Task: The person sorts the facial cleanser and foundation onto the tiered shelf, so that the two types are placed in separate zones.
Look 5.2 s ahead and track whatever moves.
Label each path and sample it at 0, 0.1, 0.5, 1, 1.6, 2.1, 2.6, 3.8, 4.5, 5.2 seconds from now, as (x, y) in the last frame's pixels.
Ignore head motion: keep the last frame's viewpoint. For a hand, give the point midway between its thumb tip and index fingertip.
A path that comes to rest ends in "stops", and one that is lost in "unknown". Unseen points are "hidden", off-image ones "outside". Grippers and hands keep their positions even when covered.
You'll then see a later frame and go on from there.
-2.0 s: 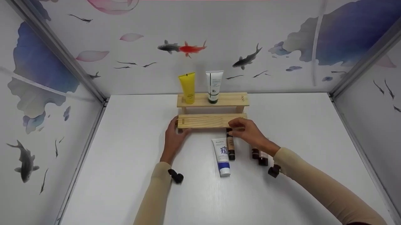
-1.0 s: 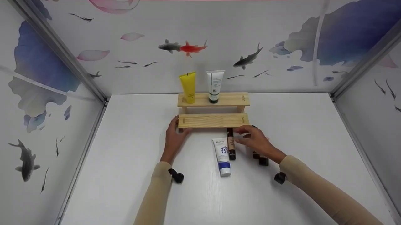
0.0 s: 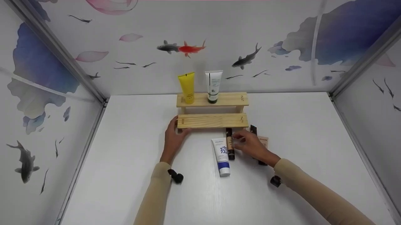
slim black and beige foundation tube: (230, 144) (230, 144) (230, 144) (230, 144) (230, 145) (232, 147) (232, 146) (228, 123) (214, 117) (201, 115)
right hand: (235, 142) (234, 142) (233, 141) (231, 137) (231, 140) (233, 142) (234, 141) (231, 120) (218, 114) (205, 114)

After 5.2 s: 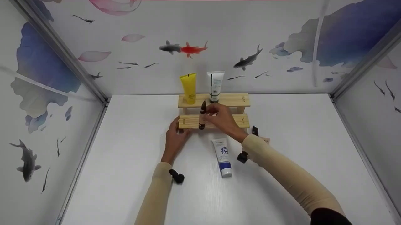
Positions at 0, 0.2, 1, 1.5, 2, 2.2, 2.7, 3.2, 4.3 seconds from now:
slim black and beige foundation tube: (202, 116) (200, 115) (193, 114) (190, 113) stops
right hand: (206, 115) (203, 115) (195, 113) (193, 113) (192, 113) (194, 113) (205, 120) (215, 124) (226, 142)

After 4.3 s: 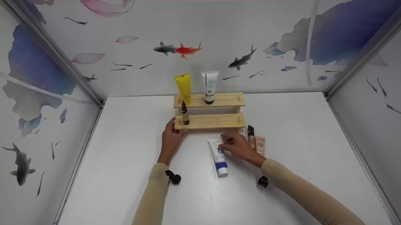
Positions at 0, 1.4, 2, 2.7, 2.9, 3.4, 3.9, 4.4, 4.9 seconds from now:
white and blue facial cleanser tube: (219, 157) (219, 156) (219, 157) (222, 154) (222, 155) (224, 152) (227, 147) (230, 141) (235, 131)
right hand: (222, 142) (221, 144) (221, 145) (224, 141) (225, 143) (226, 140) (229, 136) (233, 131) (238, 124)

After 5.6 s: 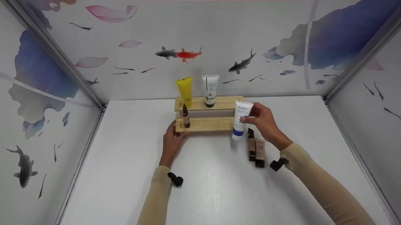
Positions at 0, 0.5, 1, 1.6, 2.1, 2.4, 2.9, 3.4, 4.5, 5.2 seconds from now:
white and blue facial cleanser tube: (241, 120) (242, 110) (238, 99) (234, 91) stops
right hand: (245, 114) (246, 105) (243, 95) (238, 86) (236, 85) (235, 85) (235, 86) (239, 92) (249, 117) (255, 129)

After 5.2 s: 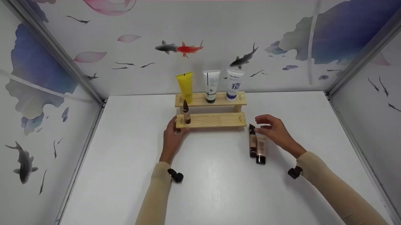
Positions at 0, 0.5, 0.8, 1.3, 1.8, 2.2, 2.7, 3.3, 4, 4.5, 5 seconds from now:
peach BB cream tube with black cap: (261, 149) (261, 149) (261, 149) (262, 149) (261, 150) (261, 149) (263, 147) (267, 141) (268, 132) (264, 127) (257, 124)
right hand: (257, 125) (262, 133) (263, 136) (265, 139) (265, 141) (264, 142) (267, 141) (272, 134) (273, 127) (270, 123) (263, 119)

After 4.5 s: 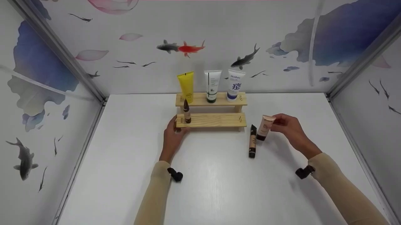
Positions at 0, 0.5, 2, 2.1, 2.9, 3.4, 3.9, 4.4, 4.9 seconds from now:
peach BB cream tube with black cap: (264, 128) (257, 124) (231, 115) (230, 115) (218, 114) (213, 113) stops
right hand: (270, 124) (263, 120) (236, 110) (234, 110) (223, 110) (218, 109) stops

